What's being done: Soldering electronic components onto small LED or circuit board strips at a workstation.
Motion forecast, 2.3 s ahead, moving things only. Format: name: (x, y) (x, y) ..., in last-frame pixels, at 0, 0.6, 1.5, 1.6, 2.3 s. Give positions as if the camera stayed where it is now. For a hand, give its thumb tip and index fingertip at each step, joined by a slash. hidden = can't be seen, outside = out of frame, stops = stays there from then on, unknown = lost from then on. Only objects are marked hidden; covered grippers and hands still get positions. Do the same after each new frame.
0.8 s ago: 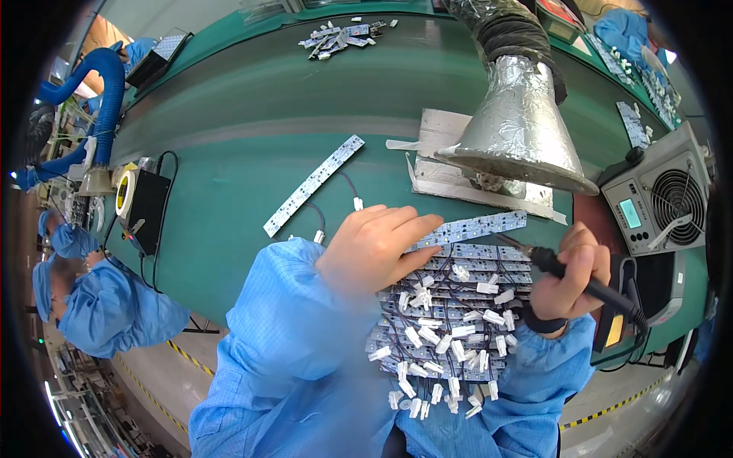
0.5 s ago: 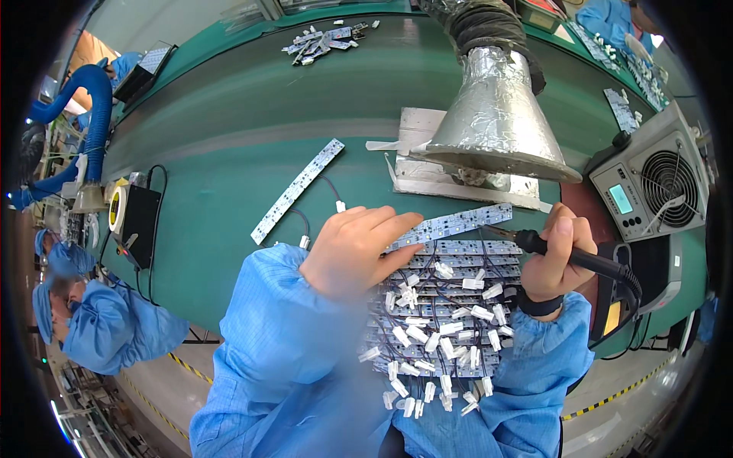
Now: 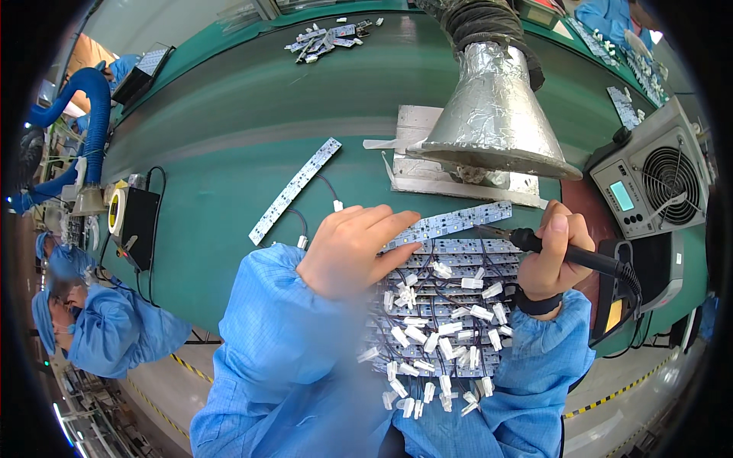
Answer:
black-handled soldering iron: (549, 246) (561, 243) (581, 224) (581, 225) (598, 221)
left hand: (411, 245)/(412, 217) (409, 245)/(410, 217) (404, 245)/(406, 216) (403, 245)/(405, 215) (479, 222)/(473, 200)
right hand: (556, 215)/(547, 243) (574, 212)/(556, 229) (588, 191)/(572, 215) (590, 192)/(574, 215) (610, 191)/(591, 216)

